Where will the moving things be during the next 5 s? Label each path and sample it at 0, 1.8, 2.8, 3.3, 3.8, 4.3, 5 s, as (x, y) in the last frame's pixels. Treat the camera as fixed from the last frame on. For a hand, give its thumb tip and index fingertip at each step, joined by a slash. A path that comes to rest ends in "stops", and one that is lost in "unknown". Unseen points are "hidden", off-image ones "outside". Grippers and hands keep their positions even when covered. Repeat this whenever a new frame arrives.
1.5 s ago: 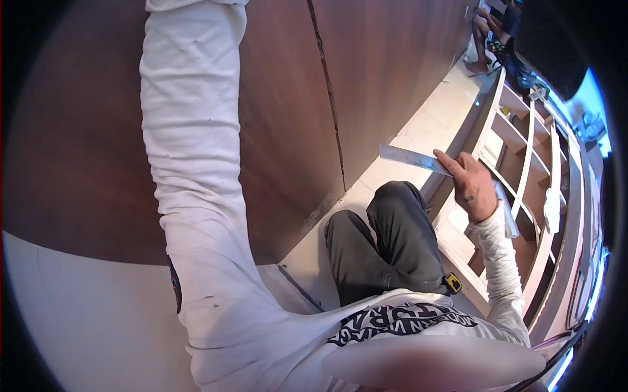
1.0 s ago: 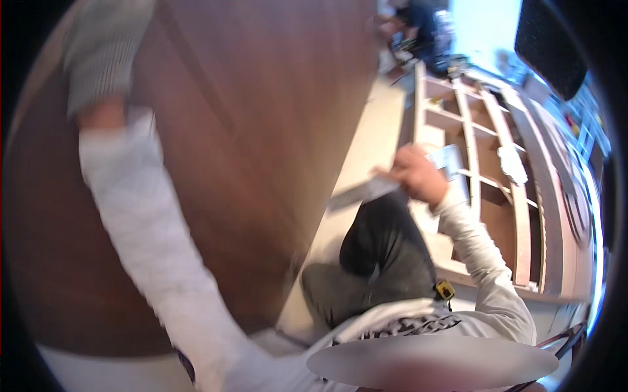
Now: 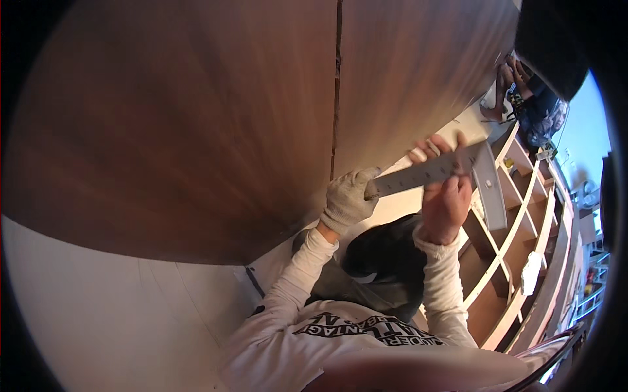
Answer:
metal try square: (442, 169) (438, 136) (427, 82) (432, 90) (410, 50) (440, 83) (407, 38)
left hand: (372, 186)/(374, 164) (347, 155)/(338, 144) (350, 152)/(343, 147) (349, 147)/(341, 142) (348, 145)/(341, 141) (354, 142)/(343, 139) (349, 131)/(340, 127)
right hand: (458, 177)/(456, 144) (419, 119)/(413, 96) (382, 60)/(373, 49) (389, 63)/(377, 48) (368, 40)/(359, 31) (393, 58)/(381, 44) (373, 32)/(364, 24)

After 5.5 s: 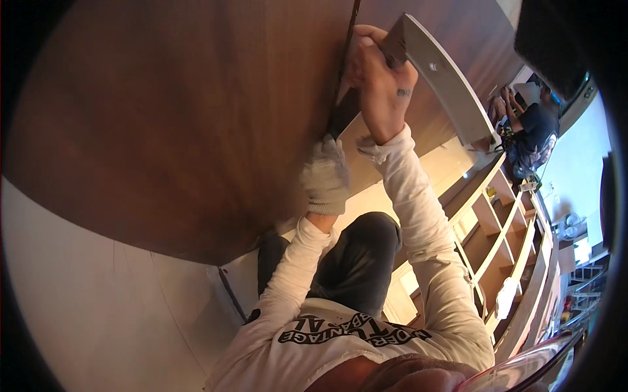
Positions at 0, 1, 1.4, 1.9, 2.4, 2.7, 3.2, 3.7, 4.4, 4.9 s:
metal try square: (392, 51) (396, 33) (440, 35) (411, 0) (436, 37) (420, 18) (403, 10) outside (397, 21) (385, 14)
left hand: (338, 145)/(328, 138) (340, 133)/(333, 128) (344, 117)/(336, 111) (343, 115)/(337, 112) (342, 123)/(334, 119) (341, 124)/(335, 123) (340, 120)/(335, 121) (346, 108)/(341, 108) (352, 86)/(347, 94) (350, 87)/(346, 95)
right hand: (369, 42)/(357, 33) (366, 22)/(358, 15) (424, 14)/outside outside (408, 18)/(395, 8) (390, 1)/outside outside outside outside outside

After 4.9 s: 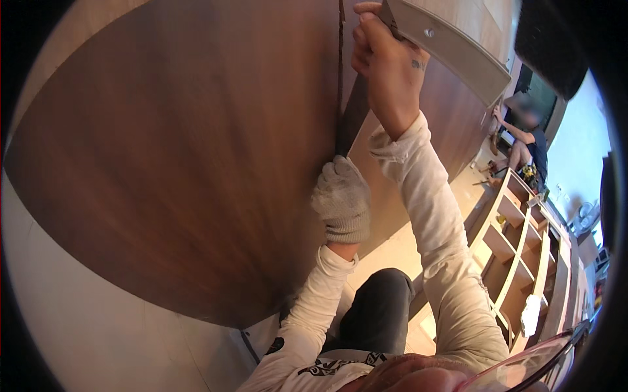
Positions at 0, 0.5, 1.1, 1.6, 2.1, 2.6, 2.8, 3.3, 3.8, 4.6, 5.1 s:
metal try square: (360, 92) (361, 95) (360, 91) (359, 78) (372, 37) (357, 37) (357, 32) (370, 13) (361, 13) (385, 7) outside
left hand: (343, 161)/(340, 168) (342, 161)/(340, 168) (342, 158)/(340, 166) (346, 150)/(344, 162) (345, 125)/(344, 138) (346, 127)/(341, 137) (350, 125)/(345, 136) (346, 106)/(349, 118) (350, 101)/(346, 114) (354, 105)/(347, 115) (353, 88)/(348, 98)
right hand: (368, 23)/(357, 19) (374, 26)/(363, 22) (365, 21)/(354, 17) outside outside outside outside outside outside outside unknown

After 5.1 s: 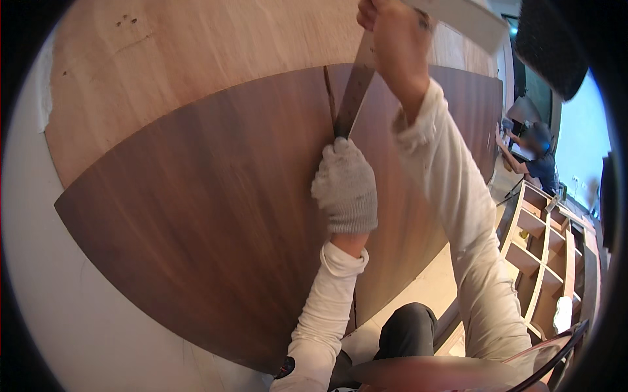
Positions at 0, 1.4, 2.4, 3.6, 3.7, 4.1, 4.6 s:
metal try square: (365, 63) (451, 107) (491, 216) (443, 169) (459, 174) (482, 198) (466, 171)
left hand: (346, 146)/(344, 155) (313, 62)/(298, 52) (316, 71)/(301, 63) (314, 64)/(298, 61) (312, 65)/(297, 60) stops
right hand: outside (512, 117)/(477, 61) (516, 280)/(506, 210) (444, 225)/(445, 188) (474, 211)/(461, 177) (537, 240)/(531, 209) (484, 215)/(465, 172)

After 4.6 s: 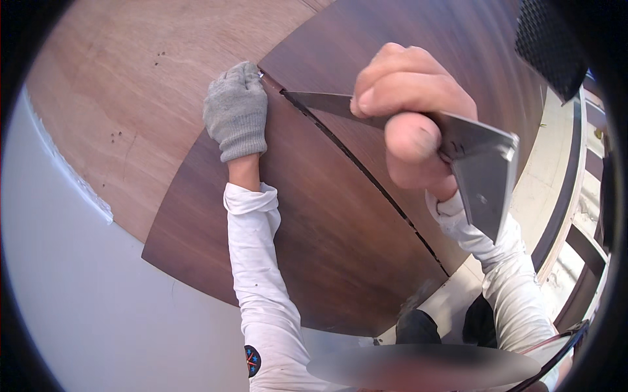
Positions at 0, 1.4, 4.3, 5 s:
metal try square: (368, 114) (426, 296) (467, 251) (444, 256)
left hand: (251, 68)/(244, 70) (219, 66)/(201, 71) unknown
right hand: (432, 165)/(381, 111) (408, 334)/(412, 326) (441, 249)/(447, 247) (446, 242)/(448, 244)

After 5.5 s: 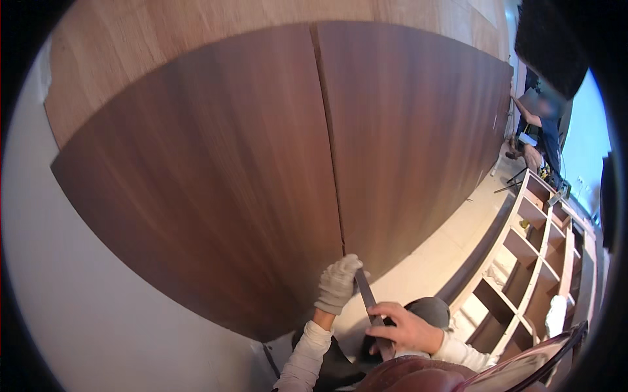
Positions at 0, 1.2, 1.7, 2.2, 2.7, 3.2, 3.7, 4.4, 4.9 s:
metal try square: (375, 314) (392, 92) (375, 79) (374, 68) (357, 77) (357, 77) (354, 81) (345, 85) (347, 95)
left hand: (365, 273)/(359, 260) (333, 8)/outside (321, 22)/(318, 20) (326, 11)/(311, 22) (324, 11)/(311, 21) (325, 12)/(313, 17) (324, 15)/(309, 22) (328, 14)/(313, 20) (332, 20)/(315, 25)
right hand: (383, 339)/(370, 325) (387, 96)/(393, 97) (372, 86)/(380, 87) (378, 79)/(389, 82) (360, 86)/(369, 85) (357, 92)/(365, 87) (353, 93)/(361, 87) (345, 98)/(349, 73) (345, 109)/(351, 70)

